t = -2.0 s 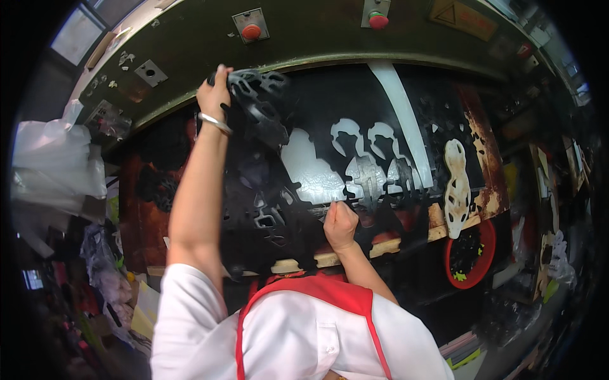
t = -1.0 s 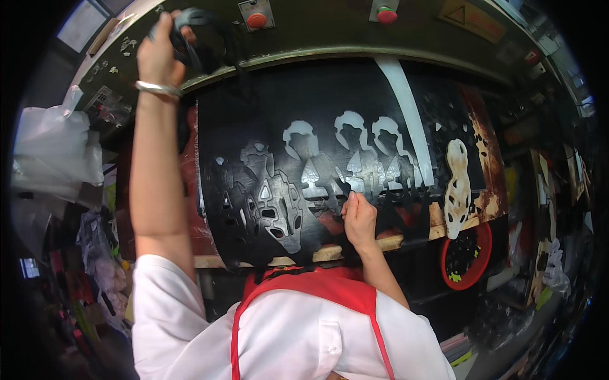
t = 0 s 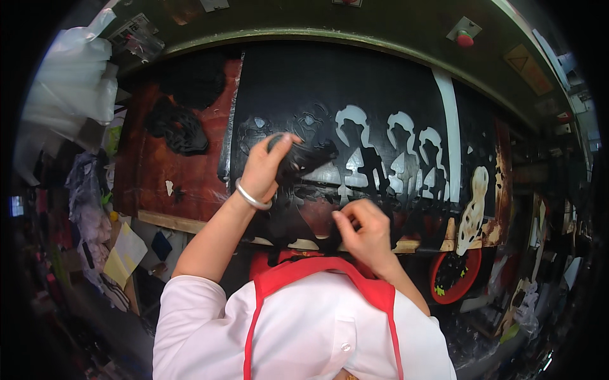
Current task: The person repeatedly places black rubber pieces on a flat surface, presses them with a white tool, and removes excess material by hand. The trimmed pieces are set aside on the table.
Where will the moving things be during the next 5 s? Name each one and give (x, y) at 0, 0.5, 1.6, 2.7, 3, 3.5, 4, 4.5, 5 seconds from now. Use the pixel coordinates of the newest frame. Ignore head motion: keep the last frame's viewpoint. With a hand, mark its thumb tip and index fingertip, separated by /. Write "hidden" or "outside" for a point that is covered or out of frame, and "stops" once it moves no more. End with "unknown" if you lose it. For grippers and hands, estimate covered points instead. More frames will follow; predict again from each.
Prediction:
black perforated rubber cutout: (300, 160) (289, 108) (180, 128) (180, 128) (180, 128) (180, 128) hidden hidden hidden
black perforated rubber cutout: (249, 144) (249, 144) (249, 144) (267, 161) (269, 168) (270, 162) (130, 94) (117, 90) (187, 125)
left hand: (288, 140)/(298, 144) (274, 62)/(282, 70) (263, 192)/(264, 184) (272, 176)/(281, 171) (277, 187)/(280, 177) (264, 165)/(261, 159) (59, 69)/(72, 67) (78, 69)/(78, 72) (183, 123)/(186, 109)
right hand: (336, 217)/(345, 218) (327, 183)/(329, 199) (292, 236)/(291, 232) (291, 181)/(296, 199) (288, 197)/(295, 203) (290, 191)/(296, 200) (308, 193)/(312, 202) (326, 218)/(325, 208) (348, 199)/(346, 190)

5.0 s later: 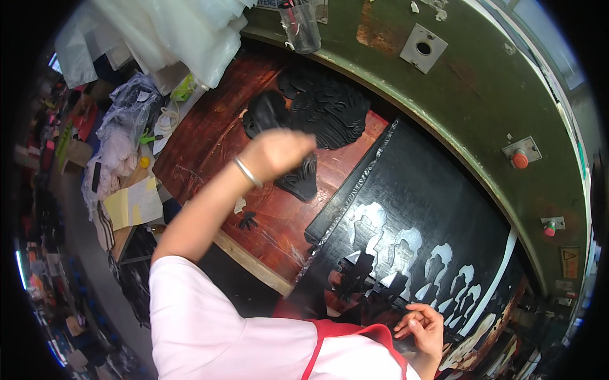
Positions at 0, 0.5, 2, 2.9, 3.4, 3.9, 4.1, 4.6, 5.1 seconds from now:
white shoe-shaped cutting die: (476, 342) (476, 342) (483, 333) (406, 173) (406, 173) (406, 173) (406, 173) (406, 168) (403, 184)
large black rubber sheet: (423, 228) (419, 230) (432, 248) (442, 237) (447, 212) (443, 205) (444, 207) (440, 238) (440, 238)
reddish wooden sliding press table: (381, 233) (381, 233) (381, 233) (381, 233) (399, 211) (403, 202) (405, 206) (394, 228) (394, 228)
left hand: (298, 154)/(313, 144) (359, 237)/(368, 225) (368, 225)/(386, 209) (379, 187)/(386, 166) (371, 175)/(360, 171) (367, 167)/(356, 173) (356, 184)/(347, 187) (426, 210)/(425, 201) (367, 217)/(377, 196)
right hand: (409, 319)/(407, 307) (456, 330)/(457, 331) (475, 351)/(479, 332) (452, 225)/(478, 220) (542, 215)/(551, 241) (487, 270)/(488, 272) (478, 284)/(477, 283) (455, 219)/(469, 209) (380, 223)/(428, 198)

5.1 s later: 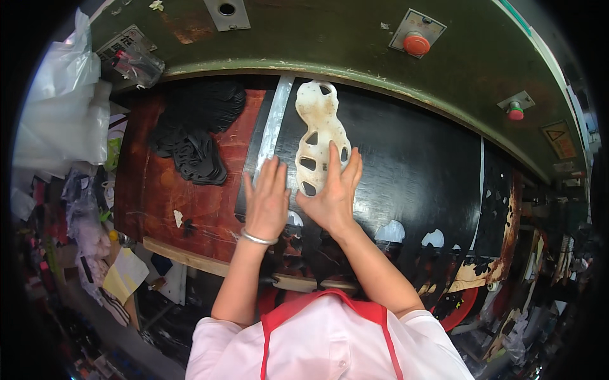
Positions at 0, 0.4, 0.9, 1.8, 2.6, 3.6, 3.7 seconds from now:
white shoe-shaped cutting die: (321, 138) (372, 153) (370, 142) hidden (366, 125) (417, 181) (413, 176)
large black rubber sheet: (381, 185) (381, 185) (381, 185) (373, 133) (376, 186) stops
reddish wooden sliding press table: (328, 195) (328, 195) (328, 195) (344, 155) (349, 177) (347, 193) (347, 193)
left hand: (284, 192)/(281, 167) (281, 203)/(276, 175) (280, 173)/(279, 145) (259, 132)/(255, 139) (232, 175)/(234, 176) (279, 210)/(278, 182) (279, 207)/(278, 180)
right hand: (299, 192)/(333, 143) (368, 209)/(400, 162) (356, 182)/(389, 144) (485, 115)/(519, 129) (446, 166)/(463, 157) (401, 235)/(434, 215) (396, 227)/(429, 208)

